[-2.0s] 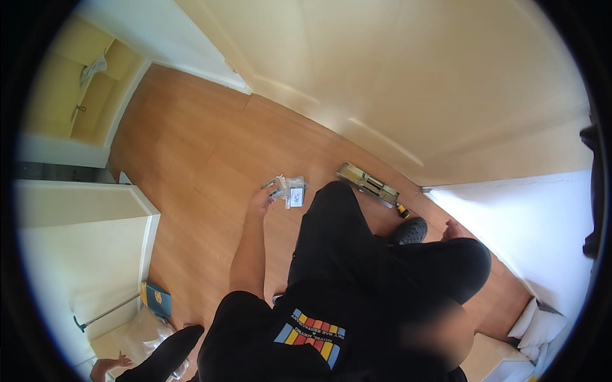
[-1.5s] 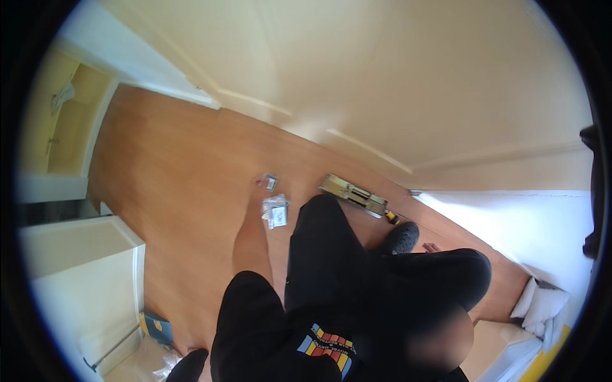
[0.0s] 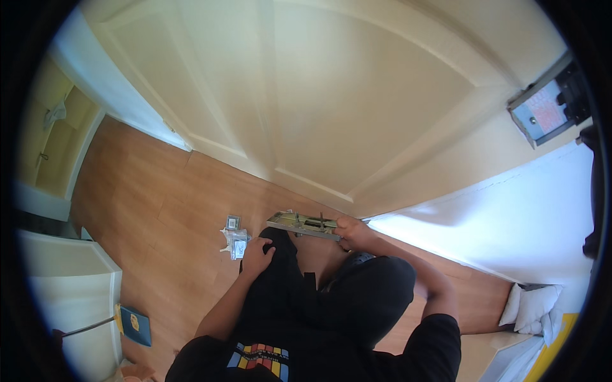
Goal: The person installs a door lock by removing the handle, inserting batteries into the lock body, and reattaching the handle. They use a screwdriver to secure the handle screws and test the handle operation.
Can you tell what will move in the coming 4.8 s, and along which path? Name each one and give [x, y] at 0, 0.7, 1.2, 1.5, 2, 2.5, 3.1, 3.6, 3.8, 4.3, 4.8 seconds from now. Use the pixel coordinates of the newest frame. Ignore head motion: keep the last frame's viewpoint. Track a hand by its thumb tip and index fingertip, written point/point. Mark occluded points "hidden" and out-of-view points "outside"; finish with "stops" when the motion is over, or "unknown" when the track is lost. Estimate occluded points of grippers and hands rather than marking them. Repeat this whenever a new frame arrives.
steel door handle plate with lever: [304, 224] [400, 155] [508, 17] [508, 8] [540, 39] [528, 21] [549, 35] hidden hidden hidden [501, 2]
left hand: [275, 249]/[269, 238] [399, 195]/[363, 177] unknown
right hand: [341, 238]/[337, 234] [437, 271]/[443, 262] [498, 135]/[482, 132] [501, 117]/[480, 105] [533, 132]/[491, 129] [526, 128]/[486, 140] [548, 153]/[538, 180] [543, 126]/[545, 149] [548, 146]/[556, 157] [552, 124]/[546, 153] [512, 80]/[496, 112]

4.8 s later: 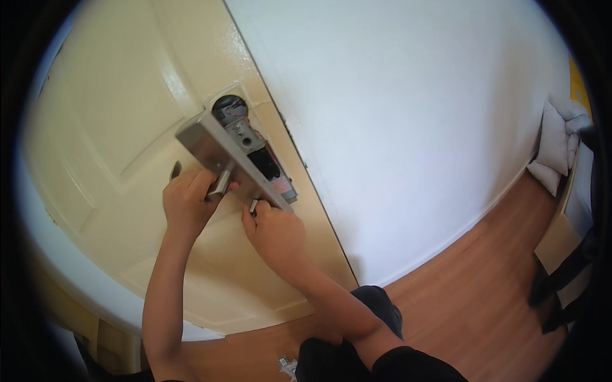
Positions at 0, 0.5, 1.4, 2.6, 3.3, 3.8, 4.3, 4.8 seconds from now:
steel door handle plate with lever: [232, 168] [234, 169] [269, 157] [256, 149] [256, 148] [259, 152] stops
left hand: [233, 184]/[207, 187] [237, 188]/[212, 187] [254, 161]/[232, 157] [255, 165]/[234, 163] [255, 161]/[236, 159] [255, 158]/[239, 152] [254, 161]/[231, 149] [258, 175]/[237, 176]
right hand: [248, 209]/[262, 219] [259, 211]/[270, 222] [268, 192]/[287, 207] [288, 193]/[306, 189] [283, 175]/[302, 182] [243, 86]/[253, 67] [239, 110]/[245, 91] [238, 115]/[247, 93]

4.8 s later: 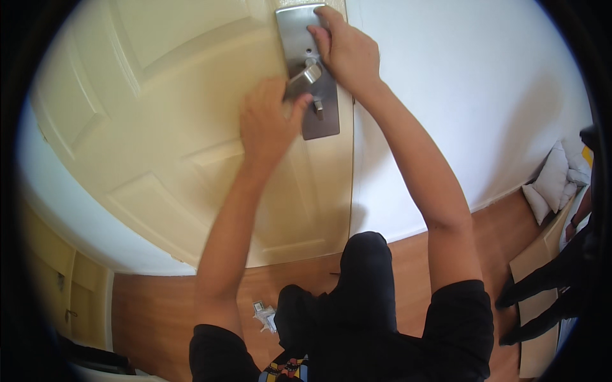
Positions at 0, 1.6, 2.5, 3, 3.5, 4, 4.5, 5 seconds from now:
yellow and black stubby screwdriver: hidden [347, 273] [407, 262] [371, 256] [364, 242] [359, 242] [400, 182] [385, 145]
left hand: [312, 95]/[287, 90] [320, 128]/[319, 104] [330, 176]/[315, 155] [356, 255]/[359, 249] [315, 182]/[314, 175] [302, 48]/[307, 38] [306, 52]/[301, 45] [304, 48]/[303, 39]
right hand: [308, 31]/[324, 15] [372, 270]/[375, 265] [403, 255]/[396, 250] [372, 246]/[350, 237] [362, 236]/[339, 223] [353, 238]/[340, 229] [402, 178]/[386, 165] [393, 140]/[381, 137]

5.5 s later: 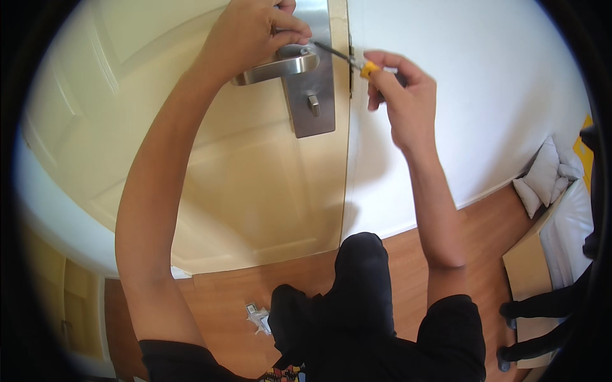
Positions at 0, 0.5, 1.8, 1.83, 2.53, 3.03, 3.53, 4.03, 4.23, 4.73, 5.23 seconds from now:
yellow and black stubby screwdriver: [365, 68] [357, 68] [326, 51] [334, 56] hidden hidden [326, 49] [322, 49] [325, 55] [328, 48] [336, 56]
right hand: [373, 75]/[364, 67] [357, 76]/[353, 57] [360, 79]/[343, 62] [356, 75]/[343, 56] [336, 58]/[335, 73] [362, 65]/[374, 62] [343, 56]/[357, 64] [357, 69]/[354, 63] [349, 67]/[351, 65] [335, 58]/[358, 71] [344, 60]/[365, 78]

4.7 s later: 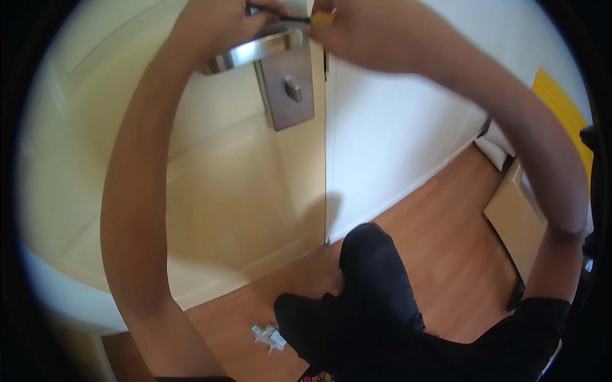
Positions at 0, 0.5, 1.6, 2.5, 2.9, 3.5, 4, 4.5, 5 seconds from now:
yellow and black stubby screwdriver: [320, 18] [332, 26] [352, 27] [330, 20] [327, 27] [327, 23] [342, 36] [338, 31] [334, 27]
right hand: [332, 28]/[353, 42] [345, 28]/[364, 48] [358, 38]/[377, 54] [348, 37]/[376, 50] [332, 33]/[357, 51] [339, 40]/[360, 64] [346, 25]/[350, 56] [338, 20]/[345, 46] [330, 30]/[333, 43]

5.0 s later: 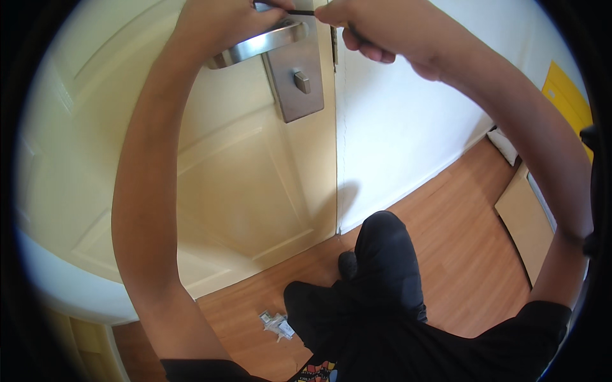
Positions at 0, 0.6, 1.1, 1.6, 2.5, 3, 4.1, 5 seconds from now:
yellow and black stubby screwdriver: [335, 21] [297, 16] [300, 15] [335, 22] [318, 11] [423, 81] [297, 289] [305, 266]
left hand: [277, 18]/[279, 11] [278, 22]/[279, 12] [273, 19]/[277, 9] [290, 18]/[300, 0] [303, 18]/outside [169, 128]/[156, 108] [294, 281]/[302, 282] [316, 273]/[312, 257]
right hand: [331, 24]/[335, 36] [345, 43]/[362, 44] [343, 49]/[364, 53] [332, 9]/[333, 26] outside/[317, 19] [417, 70]/[411, 87] [386, 268]/[393, 261] [385, 216]/[384, 216]

